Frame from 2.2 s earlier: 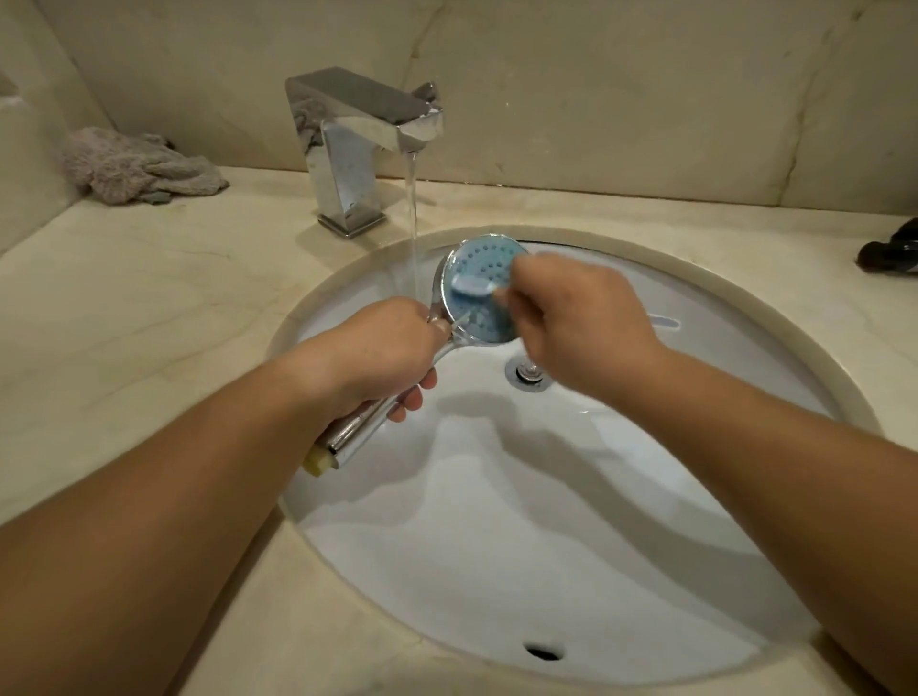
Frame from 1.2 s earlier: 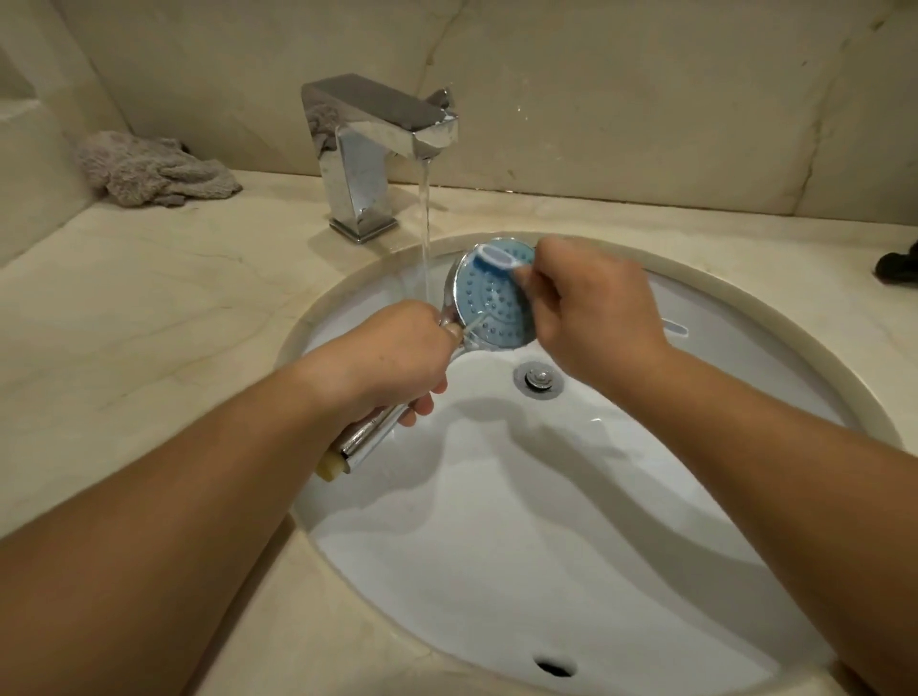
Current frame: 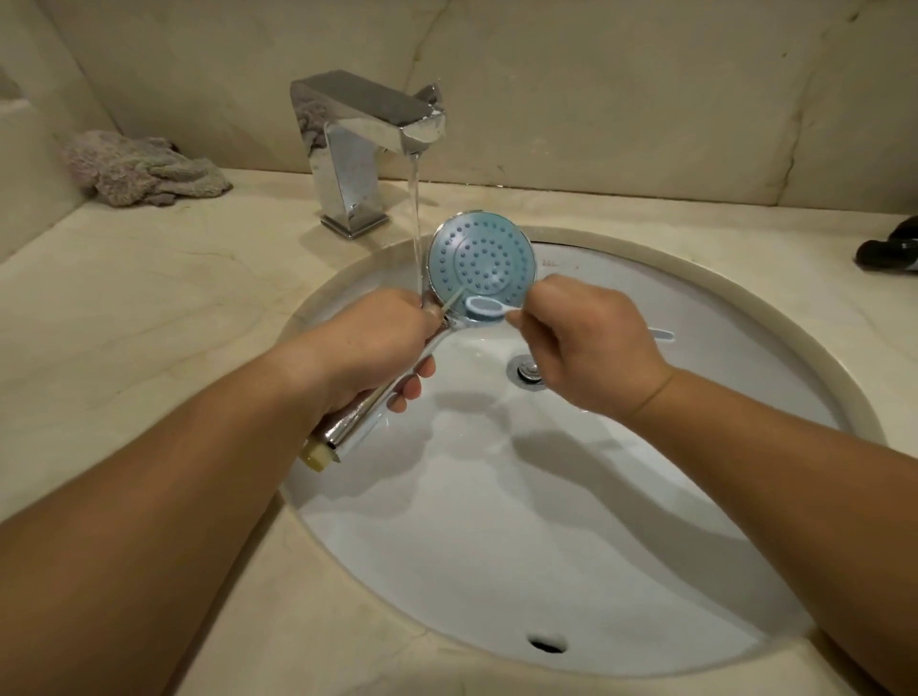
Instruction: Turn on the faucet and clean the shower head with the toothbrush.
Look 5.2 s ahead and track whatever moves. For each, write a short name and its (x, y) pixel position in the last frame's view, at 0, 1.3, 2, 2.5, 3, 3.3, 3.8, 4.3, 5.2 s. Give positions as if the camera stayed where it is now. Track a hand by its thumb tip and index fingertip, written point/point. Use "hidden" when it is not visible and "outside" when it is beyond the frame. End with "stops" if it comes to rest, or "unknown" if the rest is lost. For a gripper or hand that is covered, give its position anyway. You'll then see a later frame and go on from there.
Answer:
chrome shower head with blue face: (446, 321) (457, 323) (456, 320) (448, 320) (440, 315) (447, 323) (429, 337) (424, 341) (438, 333)
blue and white toothbrush: (496, 309) (528, 230) (507, 229) (504, 269) (494, 297) (510, 268) (438, 214) (420, 220) (468, 251)
left hand: (432, 303)/(442, 334) (441, 305)/(438, 340) (441, 304)/(437, 341) (434, 304)/(441, 333) (434, 304)/(440, 330) (446, 325)/(462, 313) (451, 327)/(460, 349) (438, 312)/(446, 322) (436, 291)/(461, 298)
right hand: (523, 301)/(543, 316) (539, 246)/(562, 268) (521, 252)/(540, 267) (528, 275)/(546, 293) (522, 294)/(540, 306) (530, 275)/(527, 270) (444, 205)/(460, 216) (429, 206)/(435, 223) (474, 257)/(484, 257)

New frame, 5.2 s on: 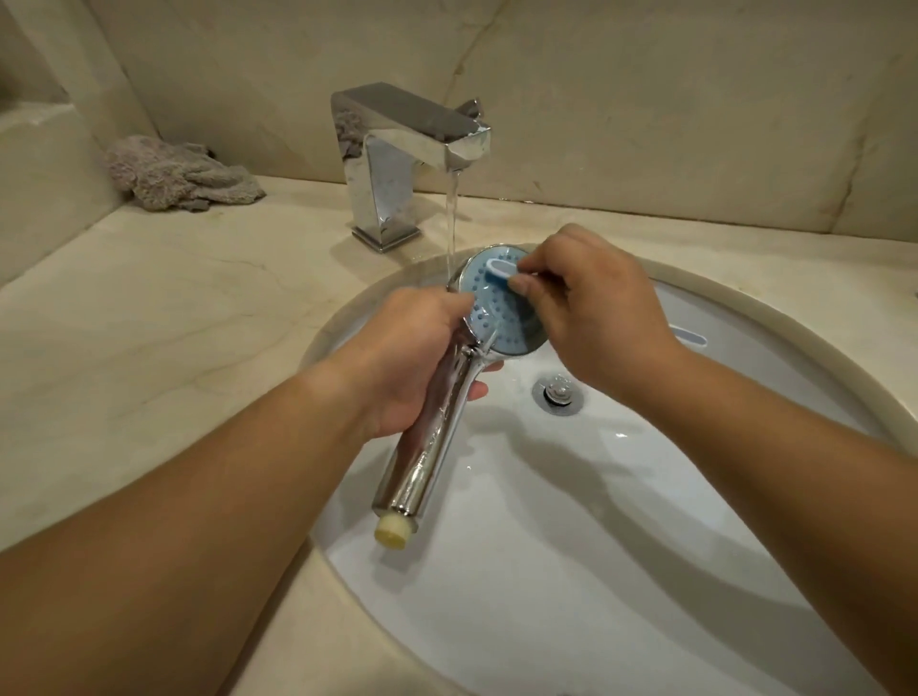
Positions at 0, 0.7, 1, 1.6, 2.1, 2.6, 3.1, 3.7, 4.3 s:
chrome shower head with blue face: (469, 354) (474, 356) (472, 361) (471, 354) (466, 353) (461, 350) (459, 342) (455, 337) (446, 329)
blue and white toothbrush: (506, 271) (515, 253) (502, 285) (506, 270) (505, 304) (506, 312) (512, 305) (534, 299) (535, 275)
left hand: (469, 311)/(494, 319) (467, 282)/(504, 304) (470, 281)/(503, 303) (468, 279)/(510, 304) (466, 265)/(501, 295) (451, 263)/(492, 289) (439, 255)/(485, 289) (432, 251)/(477, 283) (421, 251)/(468, 283)
right hand: (512, 278)/(522, 278) (518, 262)/(533, 268) (520, 270)/(535, 277) (516, 274)/(532, 281) (523, 295)/(538, 298) (527, 300)/(541, 303) (533, 303)/(547, 306) (546, 295)/(560, 300) (546, 283)/(559, 291)

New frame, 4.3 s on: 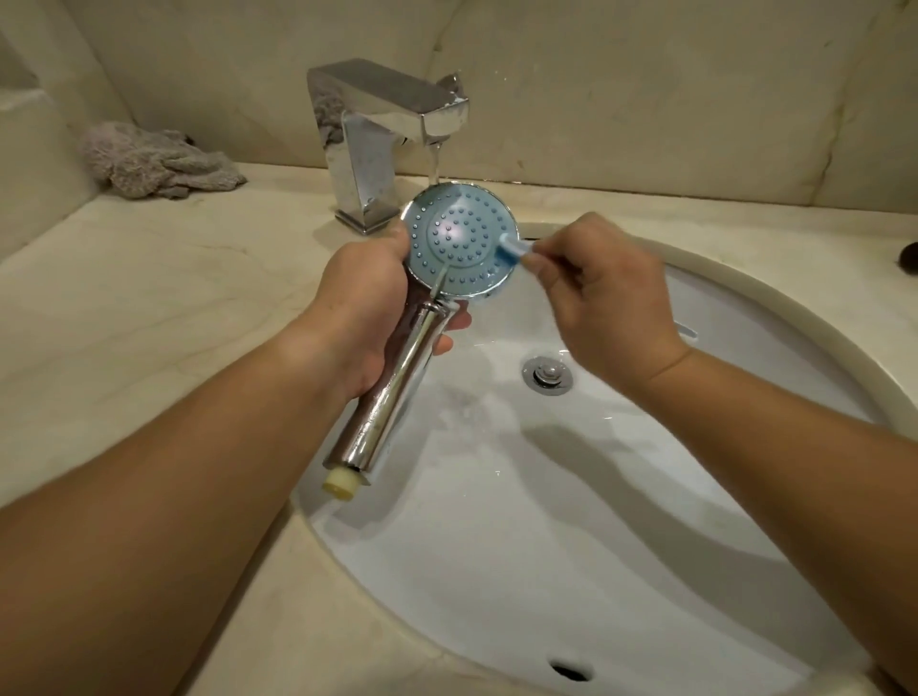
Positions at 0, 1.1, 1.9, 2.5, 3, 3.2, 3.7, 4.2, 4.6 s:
chrome shower head with blue face: (432, 307) (444, 351) (439, 341) (444, 339) (441, 341) (440, 337) (436, 335) (443, 332) (442, 328)
blue and white toothbrush: (518, 250) (476, 250) (463, 284) (489, 237) (477, 258) (497, 235) (491, 249) (488, 221) (489, 225)
left hand: (404, 229)/(452, 260) (443, 270)/(469, 312) (432, 263)/(469, 296) (440, 258)/(473, 290) (447, 245)/(479, 287) (443, 243)/(473, 286) (432, 233)/(466, 272) (438, 234)/(473, 273) (431, 229)/(465, 265)
right hand: (529, 257)/(542, 265) (483, 246)/(494, 259) (476, 281)/(486, 287) (495, 246)/(508, 255) (488, 253)/(503, 263) (504, 241)/(518, 252) (505, 244)/(520, 256) (500, 222)/(510, 241) (498, 228)/(511, 246)

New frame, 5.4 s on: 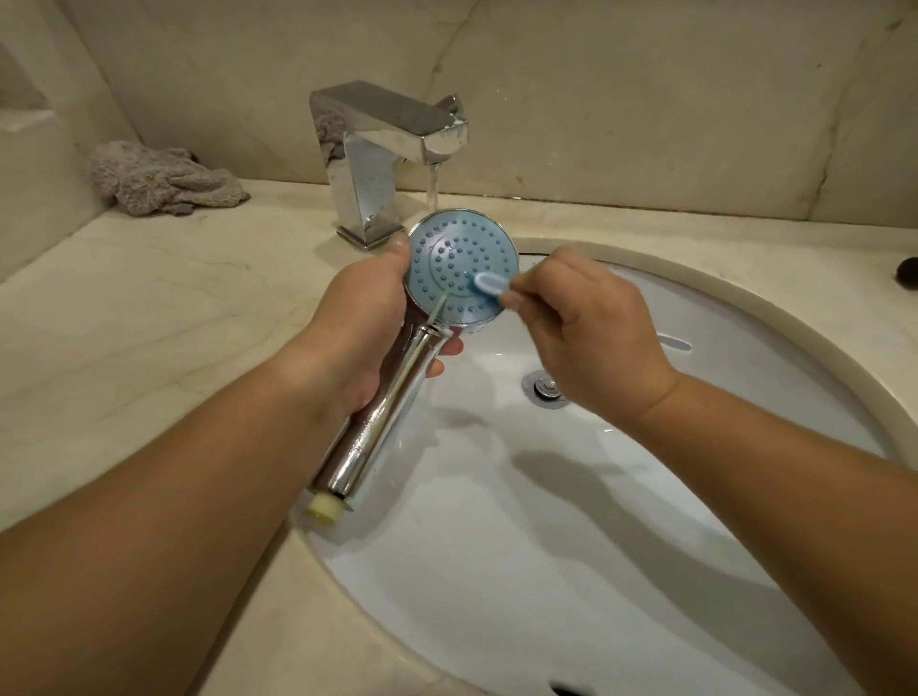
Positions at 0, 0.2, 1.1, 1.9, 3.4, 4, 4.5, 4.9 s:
chrome shower head with blue face: (426, 333) (427, 334) (429, 331) (438, 332) (439, 327) (434, 319) stops
blue and white toothbrush: (496, 287) (491, 310) (497, 303) (512, 248) (493, 244) (484, 289) (517, 261) (495, 298)
left hand: (405, 236)/(452, 277) (406, 238)/(454, 278) (401, 235)/(449, 277) (419, 237)/(457, 283) (430, 236)/(465, 278) (407, 228)/(454, 269) (406, 228)/(452, 267) (406, 219)/(452, 263)
right hand: (515, 286)/(528, 292) (505, 303)/(521, 307) (511, 297)/(527, 306) (525, 258)/(536, 273) (503, 249)/(519, 262) (503, 287)/(516, 295) (530, 269)/(544, 281) (510, 291)/(525, 301)

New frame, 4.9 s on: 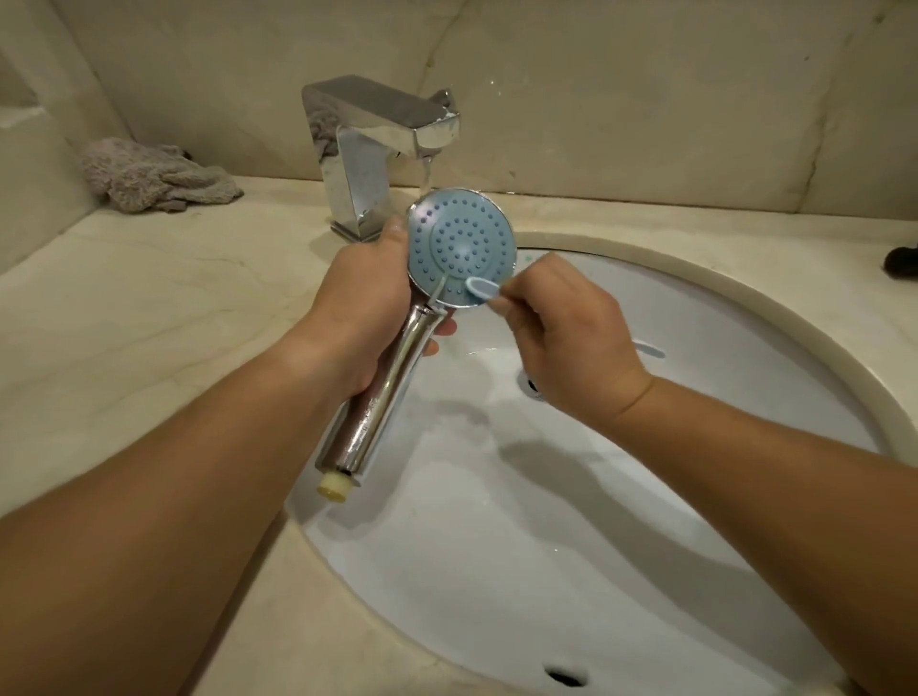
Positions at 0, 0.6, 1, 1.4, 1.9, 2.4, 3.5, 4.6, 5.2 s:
chrome shower head with blue face: (426, 310) (432, 318) (444, 319) (442, 317) (442, 316) (436, 309) (415, 305) (414, 304) (401, 290)
blue and white toothbrush: (488, 290) (516, 227) (495, 209) (484, 226) (476, 238) (492, 236) (433, 234) (465, 227) (445, 292)
left hand: (398, 213)/(444, 256) (413, 211)/(455, 249) (438, 220)/(473, 264) (432, 229)/(473, 267) (436, 228)/(474, 266) (411, 224)/(462, 261) (390, 221)/(437, 256) (374, 224)/(424, 258) (348, 214)/(408, 242)
right hand: (503, 283)/(518, 293) (524, 242)/(534, 262) (503, 224)/(517, 247) (496, 234)/(514, 249) (491, 246)/(508, 259) (508, 243)/(523, 261) (450, 234)/(466, 246) (482, 230)/(498, 247) (460, 283)/(474, 293)

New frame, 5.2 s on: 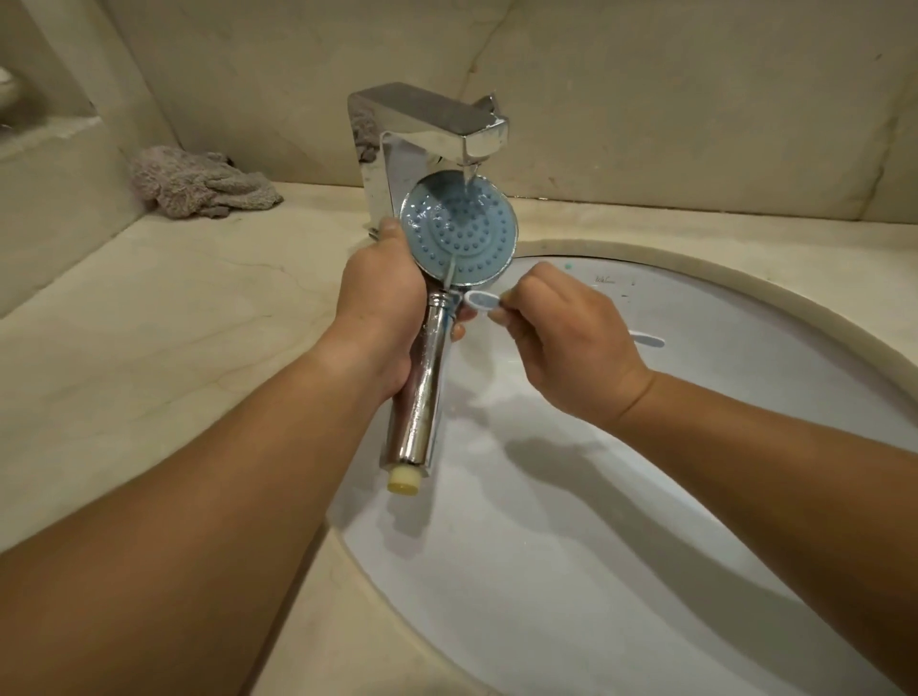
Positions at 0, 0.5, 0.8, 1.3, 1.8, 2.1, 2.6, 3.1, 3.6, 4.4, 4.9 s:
chrome shower head with blue face: (442, 299) (451, 304) (457, 311) (459, 312) (457, 310) (456, 311) (457, 312) (462, 309) (457, 309) stops
blue and white toothbrush: (488, 301) (514, 239) (481, 200) (485, 200) (511, 232) (490, 270) (484, 276) (519, 202) (536, 237) (456, 211) (506, 216)
left hand: (392, 221)/(450, 249) (403, 219)/(452, 251) (418, 219)/(466, 256) (425, 219)/(474, 258) (421, 221)/(470, 260) (421, 222)/(471, 258) (432, 225)/(481, 262) (420, 227)/(469, 261) (411, 226)/(462, 256) (425, 226)/(471, 266) (424, 223)/(471, 259)
right hand: (504, 292)/(517, 302) (526, 247)/(542, 265) (494, 208)/(512, 224) (499, 207)/(509, 218) (530, 239)/(543, 252) (513, 259)/(531, 272) (510, 268)/(520, 272) (533, 205)/(547, 222) (547, 245)/(560, 259) (470, 214)/(483, 216) (524, 218)/(540, 229)

